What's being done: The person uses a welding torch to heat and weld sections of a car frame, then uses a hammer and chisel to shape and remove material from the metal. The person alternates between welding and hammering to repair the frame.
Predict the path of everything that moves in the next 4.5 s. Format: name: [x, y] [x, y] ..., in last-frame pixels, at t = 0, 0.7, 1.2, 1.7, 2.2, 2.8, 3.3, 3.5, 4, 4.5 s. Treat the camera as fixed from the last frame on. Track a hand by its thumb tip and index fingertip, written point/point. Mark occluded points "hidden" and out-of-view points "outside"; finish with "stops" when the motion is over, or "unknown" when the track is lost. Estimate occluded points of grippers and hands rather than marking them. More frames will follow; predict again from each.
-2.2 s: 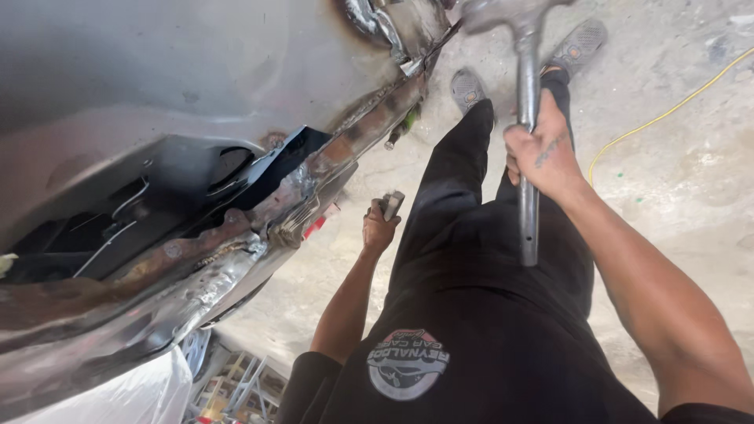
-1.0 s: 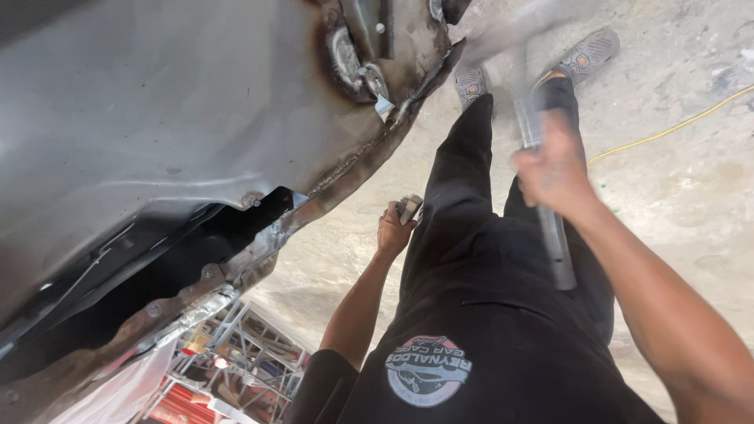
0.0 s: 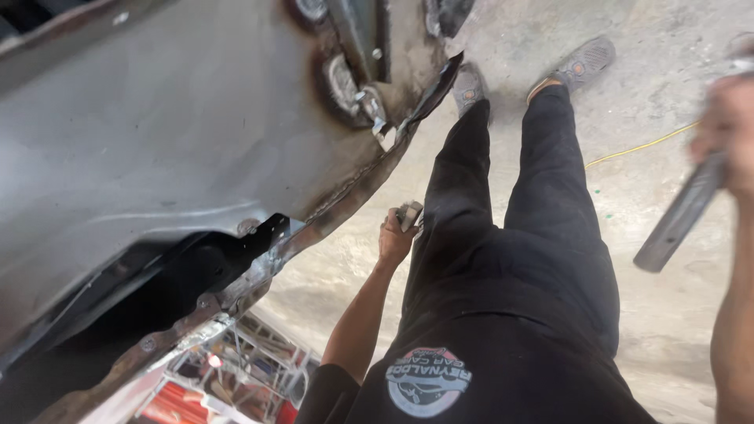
ball-peen hammer: [710, 177] [688, 203] [686, 122] [562, 119] [525, 147] [504, 175] [519, 204] [470, 168] [459, 179] [493, 183]
flat metal chisel: [409, 217] [412, 213] [401, 210] [402, 213] [411, 225] [387, 213] [367, 203] stops
left hand: [417, 229]/[400, 213] [419, 225]/[403, 208] [409, 222]/[392, 206] [410, 222]/[393, 209] [419, 231]/[403, 217] [393, 236]/[380, 221] [373, 216]/[359, 198] stops
right hand: [688, 114]/[702, 83] [665, 146]/[690, 119] [629, 168]/[644, 139] [542, 155]/[547, 133] [507, 185]/[512, 166] [472, 186]/[490, 167] [484, 193]/[502, 191] [442, 172]/[454, 169] [433, 184]/[447, 177] [467, 188]/[480, 180]

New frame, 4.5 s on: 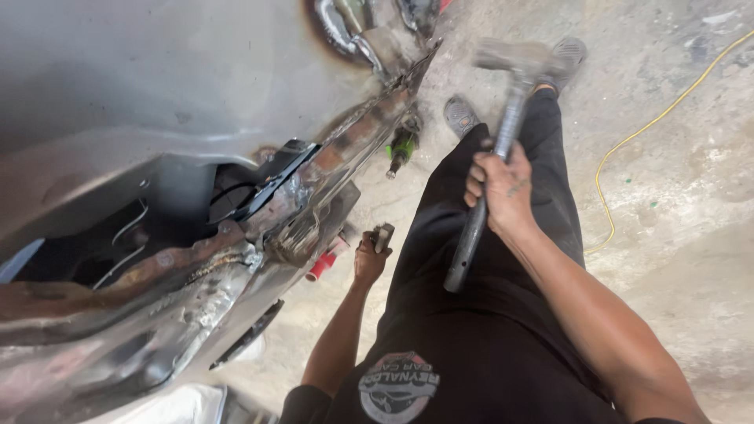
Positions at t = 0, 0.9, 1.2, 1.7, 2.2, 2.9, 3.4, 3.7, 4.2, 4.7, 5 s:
ball-peen hammer: [502, 144] [500, 129] [478, 115] [461, 162] [545, 30] outside outside outside outside outside outside
flat metal chisel: [383, 237] [404, 254] [421, 258] [431, 252] [442, 245] [526, 198] [523, 171] [487, 134] [476, 123] [482, 150] [489, 197]
left hand: [390, 248]/[373, 232] [415, 266]/[396, 251] [433, 267]/[413, 256] [457, 266]/[450, 260] [454, 255]/[435, 245] [547, 197]/[517, 198] [545, 166]/[513, 173] [509, 123]/[477, 137] [500, 112]/[467, 125] [505, 149]/[475, 152] [509, 200]/[482, 200]
right hand: [477, 156]/[488, 146] [475, 143]/[483, 132] [457, 140]/[464, 128] [443, 182]/[448, 176] [531, 87]/[535, 58] outside outside outside outside outside outside

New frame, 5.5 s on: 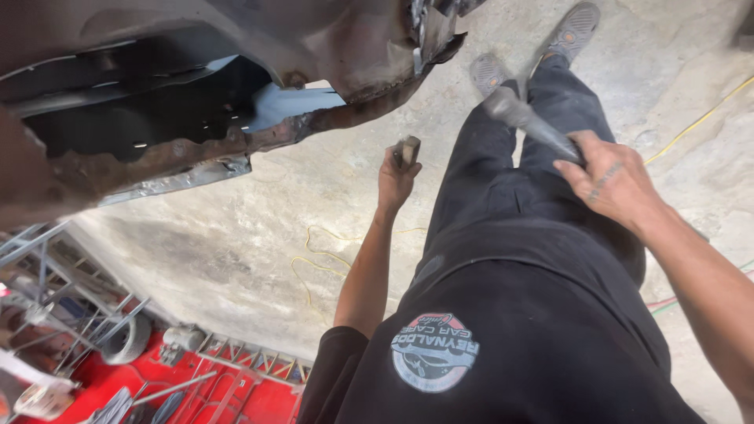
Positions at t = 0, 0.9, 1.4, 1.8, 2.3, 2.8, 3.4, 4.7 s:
ball-peen hammer: [563, 147] outside outside outside outside outside outside hidden
flat metal chisel: [408, 152] [518, 122] outside outside outside outside outside outside
left hand: [417, 166]/[403, 153] [518, 135]/[507, 106] [672, 21]/outside outside outside outside outside outside
right hand: [560, 165]/[570, 139] outside outside outside outside outside outside unknown

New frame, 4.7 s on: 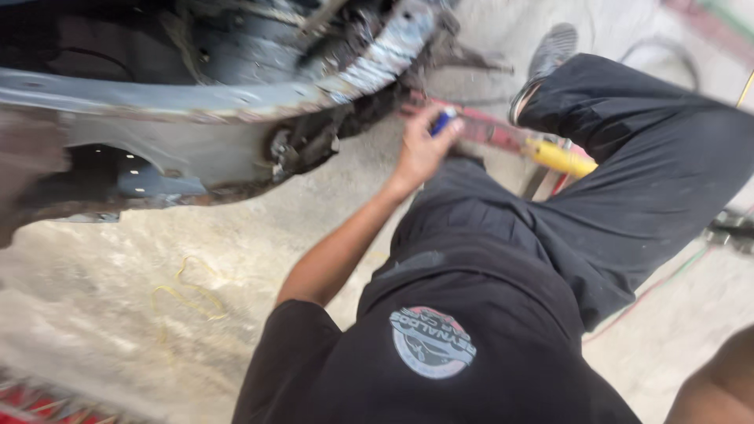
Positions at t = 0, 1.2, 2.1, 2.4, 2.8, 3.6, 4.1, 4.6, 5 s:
brass welding torch with hoses: hidden [380, 371] [534, 243] [568, 280] [565, 184] [576, 154] [572, 210] [554, 220] [581, 215]
blue lighter: [442, 122] [421, 407] [399, 294] [398, 284] [525, 239] [498, 156] [479, 98] [477, 106] [501, 129]
left hand: [461, 124]/[457, 116] [463, 372]/[420, 362] [399, 289]/[397, 279] [403, 286]/[403, 274] [539, 237]/[534, 230] [537, 186]/[543, 177] [467, 75]/[496, 64] [469, 67]/[497, 99] [503, 91]/[522, 115]
right hand: [694, 207]/[692, 169] [466, 329]/[476, 282] [505, 307]/[514, 275] [555, 294]/[558, 266] [560, 259]/[564, 237] [591, 265]/[603, 216] [574, 331]/[594, 276] [550, 330]/[571, 277] [578, 331]/[599, 276]

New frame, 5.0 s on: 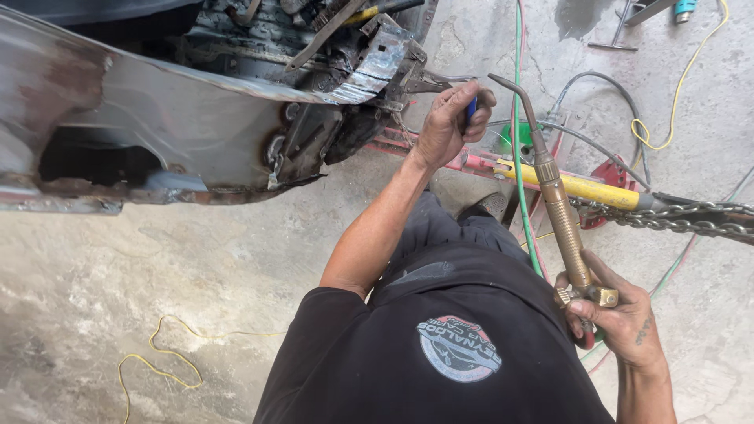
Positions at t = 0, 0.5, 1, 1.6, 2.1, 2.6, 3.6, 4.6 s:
brass welding torch with hoses: [554, 194] [609, 190] [609, 171] [592, 189] [584, 256] [578, 258] [597, 275] [453, 222]
blue lighter: [471, 108] [520, 141] [474, 208] [421, 109] [373, 19] stops
thin welding filler wire: [507, 145] [507, 145] [507, 145] [507, 145] [507, 145] [492, 173] [469, 184] [335, 253]
left hand: [468, 83]/[487, 104] [511, 118]/[524, 127] [486, 209]/[472, 207] unknown
right hand: [572, 303]/[581, 251] [634, 299]/[632, 248] [598, 247]/[609, 222] [566, 245]/[582, 229] [573, 281]/[582, 267] [560, 308]/[566, 295] [598, 297]/[583, 290] [505, 282]/[487, 245]

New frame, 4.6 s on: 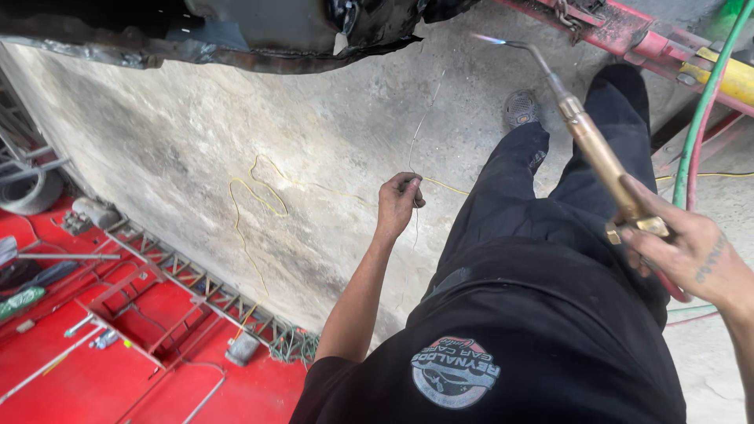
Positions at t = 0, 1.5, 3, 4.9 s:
brass welding torch with hoses: [586, 135] [507, 50] [745, 18] [745, 18]
thin welding filler wire: [416, 139] [450, 136] hidden hidden
left hand: [417, 181]/[421, 179] [456, 179]/[457, 178] unknown
right hand: [625, 236]/[623, 179] [561, 114]/[540, 64] outside outside

